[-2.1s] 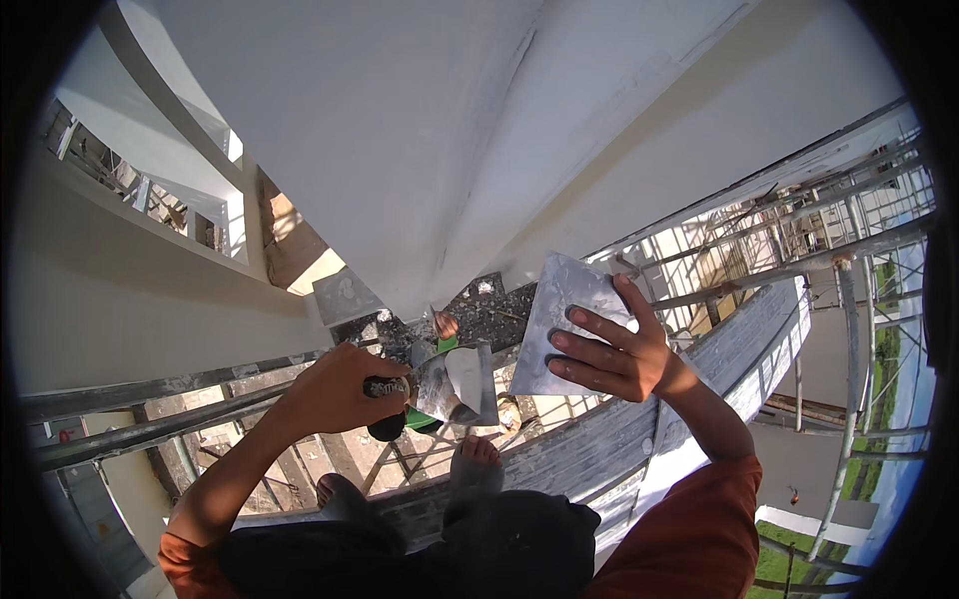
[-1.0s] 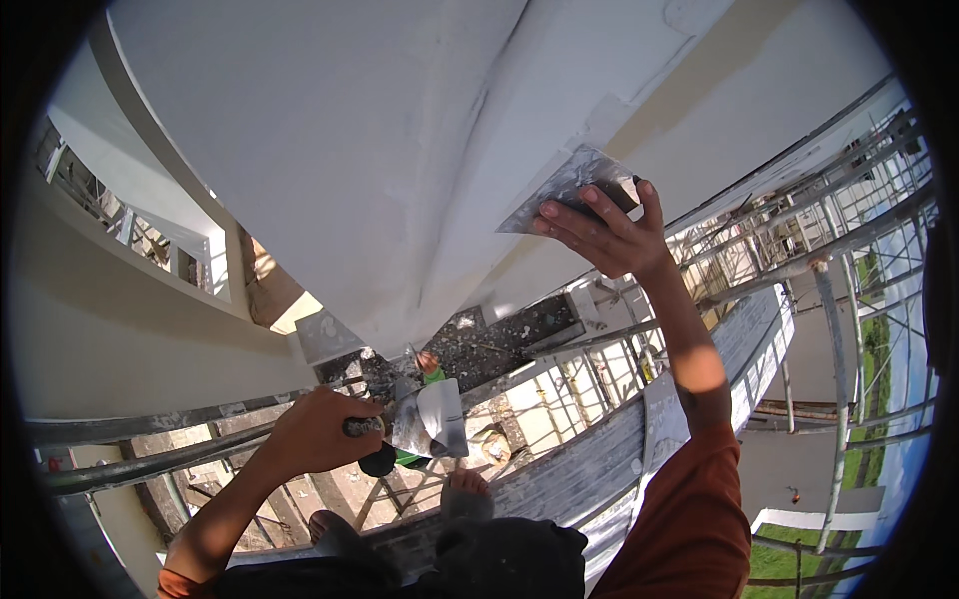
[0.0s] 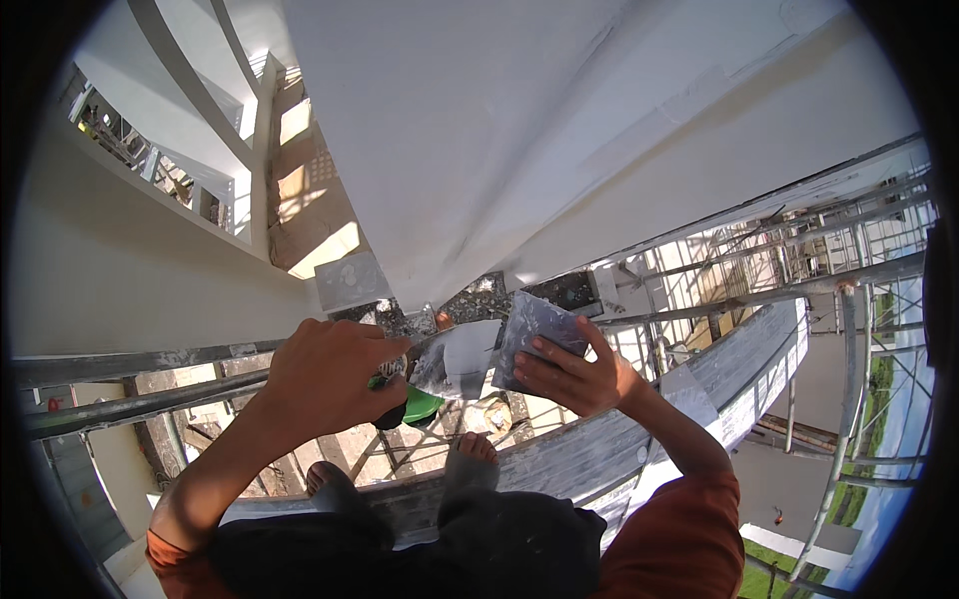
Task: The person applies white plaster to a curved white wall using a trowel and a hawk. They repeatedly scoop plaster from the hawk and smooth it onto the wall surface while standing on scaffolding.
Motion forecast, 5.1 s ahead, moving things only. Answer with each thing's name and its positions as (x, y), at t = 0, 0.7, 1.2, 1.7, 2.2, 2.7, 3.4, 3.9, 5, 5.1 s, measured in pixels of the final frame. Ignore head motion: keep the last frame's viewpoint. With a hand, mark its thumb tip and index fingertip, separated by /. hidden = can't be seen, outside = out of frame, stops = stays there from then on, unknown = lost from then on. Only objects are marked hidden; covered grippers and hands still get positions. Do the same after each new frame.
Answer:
wide putty knife with black handle: (444, 361) (449, 370) (489, 355) (458, 362) (435, 363) (429, 351) (427, 359) (451, 367) (471, 368) (458, 336)
rectangular metal plastering scraper: (541, 344) (620, 205) (561, 389) (546, 334) (526, 350) (604, 296) (564, 215) (606, 254) (590, 330) (589, 338)
left hand: (398, 383)/(400, 345) (402, 394)/(407, 362) (435, 378)/(441, 361) (406, 385)/(410, 352) (390, 374)/(392, 344) (391, 370)/(392, 344) (389, 375)/(389, 350) (408, 384)/(410, 358) (413, 398)/(414, 358) (411, 379)/(416, 352)
right hand: (542, 380)/(523, 368) (605, 234)/(594, 215) (541, 426)/(574, 410) (538, 368)/(531, 361) (537, 379)/(510, 370) (608, 313)/(616, 286) (556, 242)/(536, 226) (592, 283)/(583, 260) (538, 360)/(545, 347) (563, 362)/(561, 358)

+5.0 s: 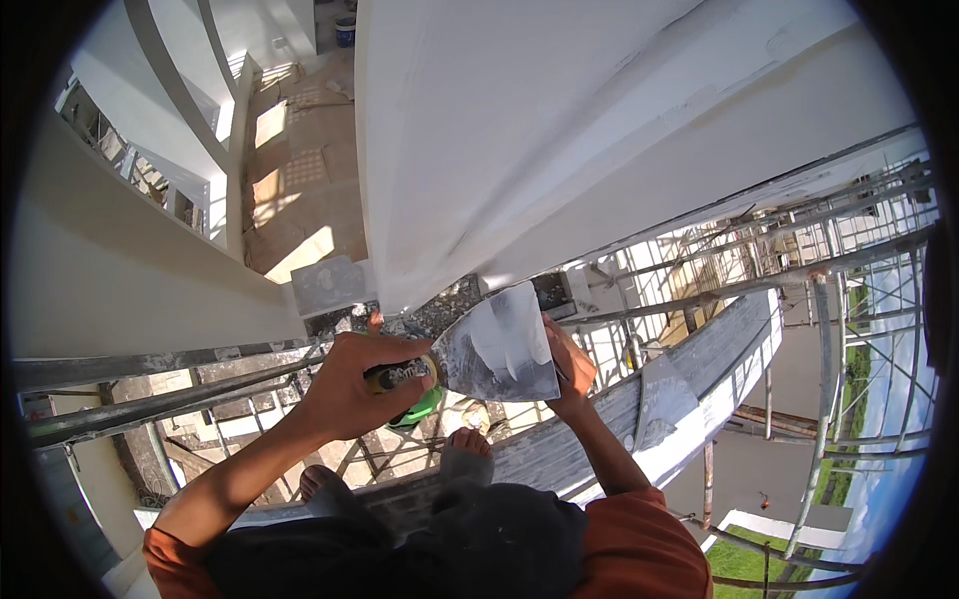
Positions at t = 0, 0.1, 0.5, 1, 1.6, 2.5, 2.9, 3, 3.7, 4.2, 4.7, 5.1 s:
wide putty knife with black handle: (479, 353) (464, 324) (459, 297) (490, 352) (472, 349) (441, 318) (425, 316) (422, 318) (396, 324) (357, 317) (367, 337) (410, 348)
rectangular metal plastering scraper: (584, 317) (583, 324) (594, 349) (555, 290) (699, 122) (511, 243) (517, 278) (527, 288) (499, 355) (459, 347) (440, 349) (425, 357)
left hand: (424, 386)/(421, 347) (421, 367)/(422, 342) (415, 342)/(425, 324) (434, 389)/(435, 357) (419, 386)/(420, 353) (396, 361)/(392, 319) (384, 355)/(384, 326) (386, 355)/(386, 331) (381, 382)/(381, 357) (356, 357)/(352, 339) (360, 367)/(351, 345) (398, 367)/(391, 346)
right hand: (536, 347)/(542, 334) (560, 348)/(558, 344) (570, 368)/(563, 371) (558, 305)/(554, 301) (661, 128)/(689, 98) (501, 262)/(500, 241) (511, 304)/(512, 272) (525, 313)/(528, 279) (488, 404)/(500, 384) (459, 368)/(462, 336) (445, 360)/(443, 363) (430, 363)/(424, 366)

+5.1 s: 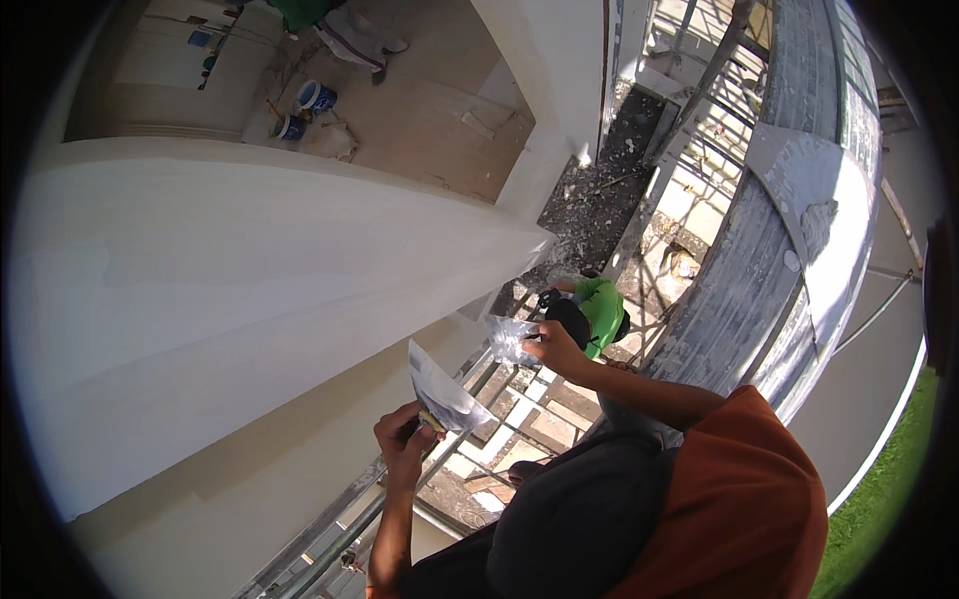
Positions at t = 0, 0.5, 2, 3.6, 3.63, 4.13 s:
wide putty knife with black handle: (441, 397) (451, 365) (358, 404) (392, 408) stops
rectangular metal plastering scraper: (515, 340) (539, 315) (432, 369) (104, 226) (105, 224) (115, 225)
left hand: (431, 426)/(431, 403) (441, 411)/(427, 394) (381, 451)/(358, 428) (396, 462)/(375, 437) stops
right hand: (521, 344)/(524, 344) (546, 316)/(546, 318) (484, 392)/(407, 376) (172, 209)/(80, 264) (176, 208)/(82, 263) (160, 234)/(104, 246)

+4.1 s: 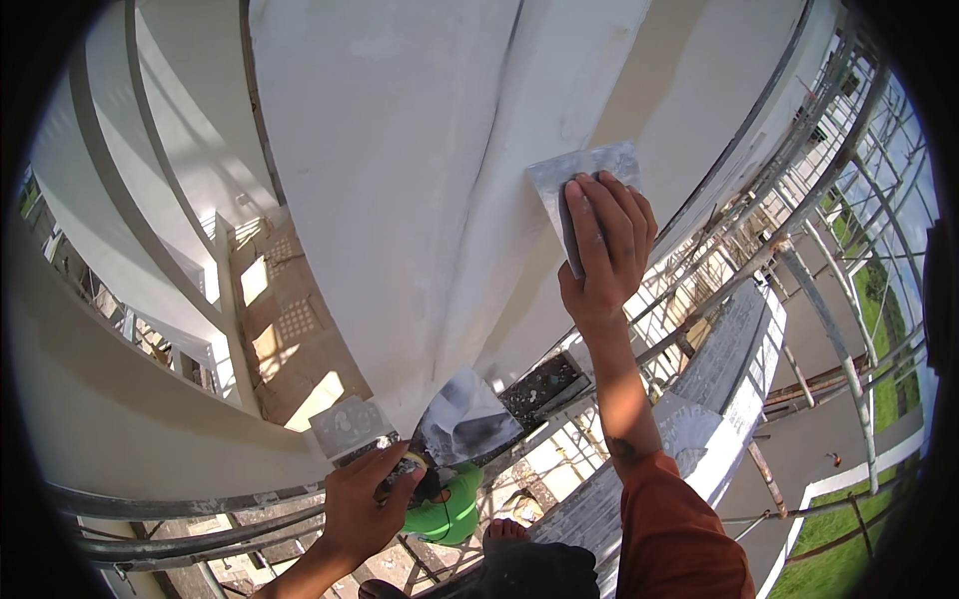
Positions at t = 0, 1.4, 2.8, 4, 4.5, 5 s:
wide putty knife with black handle: (457, 425) (432, 413) (424, 433) (423, 477) (405, 445) (406, 439)
rectangular metal plastering scraper: (584, 199) (516, 285) (563, 196) (470, 450) (512, 351) (485, 377)
left hand: (417, 474)/(402, 449) (407, 469)/(380, 442) (386, 468)/(395, 451) (408, 501)/(405, 482) (395, 464)/(397, 452) (401, 459)/(397, 450)
right hand: (564, 221)/(571, 188) (499, 304)/(496, 286) (535, 212)/(535, 179) (480, 470)/(466, 446) (521, 367)/(521, 353) (490, 385)/(489, 373)

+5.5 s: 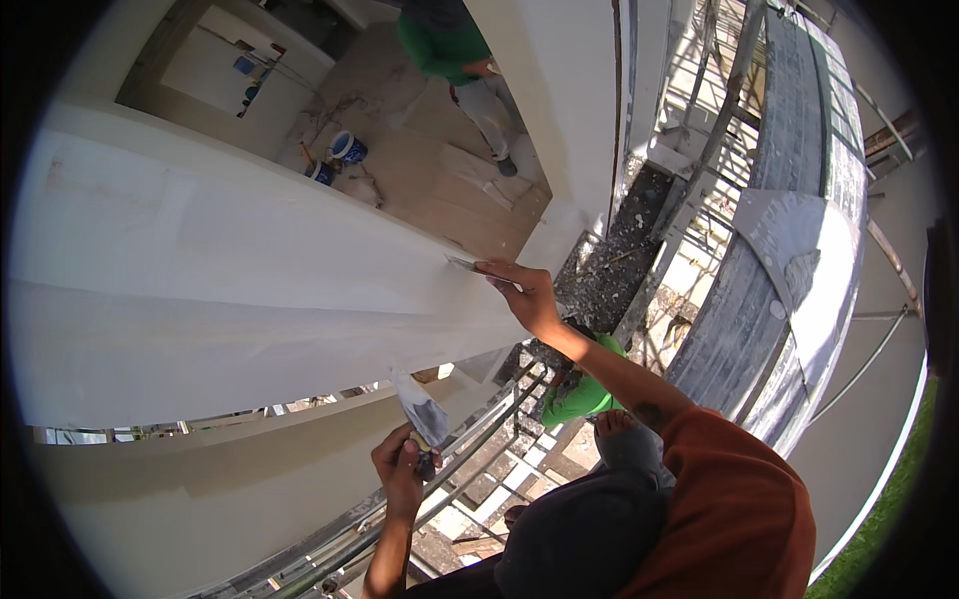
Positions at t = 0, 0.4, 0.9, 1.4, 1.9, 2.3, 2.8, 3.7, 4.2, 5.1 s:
wide putty knife with black handle: (421, 415) (423, 410) (427, 405) (429, 403) (533, 382) (484, 374) (474, 376) (491, 372) (505, 372) (482, 384)
rectangular metal plastering scraper: (479, 270) (452, 260) (375, 225) (295, 109) (514, 302) (594, 343) (617, 308) (601, 314) (603, 308) (618, 313)
left hand: (410, 443)/(424, 423) (411, 443)/(425, 420) (412, 439)/(426, 418) (413, 439)/(428, 416) (501, 420)/(514, 411) (460, 410)/(468, 397) (453, 421)/(453, 407) (465, 420)/(462, 403) (484, 422)/(480, 405) (469, 440)/(459, 420)
right hand: (491, 280)/(481, 266) (468, 270)/(454, 256) (397, 233)/(367, 211) (313, 131)/(315, 105) (517, 306)/(518, 336) (581, 315)/(583, 328) (631, 290)/(612, 289) (613, 295)/(594, 296) (613, 289)/(594, 291) (635, 307)/(622, 306)

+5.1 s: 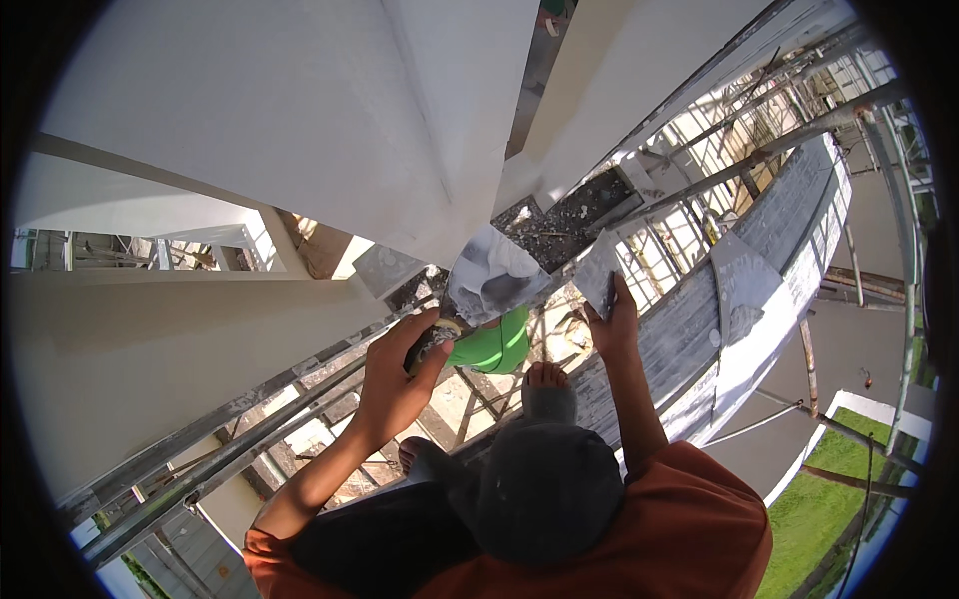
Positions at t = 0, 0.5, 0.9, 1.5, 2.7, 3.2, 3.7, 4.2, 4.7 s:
wide putty knife with black handle: (485, 282) (462, 241) (480, 268) (506, 307) (454, 320) (468, 325) stops
rectangular metal plastering scraper: (599, 273) (511, 287) (501, 286) (581, 323) (700, 329) (730, 359) (728, 369) (734, 366) (725, 379)
left hand: (450, 344)/(436, 317) (462, 328)/(442, 294) (462, 338)/(467, 298) (475, 342)/(485, 335) (429, 343)/(431, 351) (440, 342)/(442, 346) (440, 346)/(444, 348) (433, 344)/(432, 357) (432, 344)/(432, 351)
right hand: (619, 274)/(605, 268) (533, 306)/(522, 304) (515, 296)/(504, 296) (587, 342)/(593, 321) (702, 340)/(701, 336) (736, 366)/(737, 353) (735, 383)/(728, 367) (753, 373)/(751, 356) (734, 388)/(729, 369)

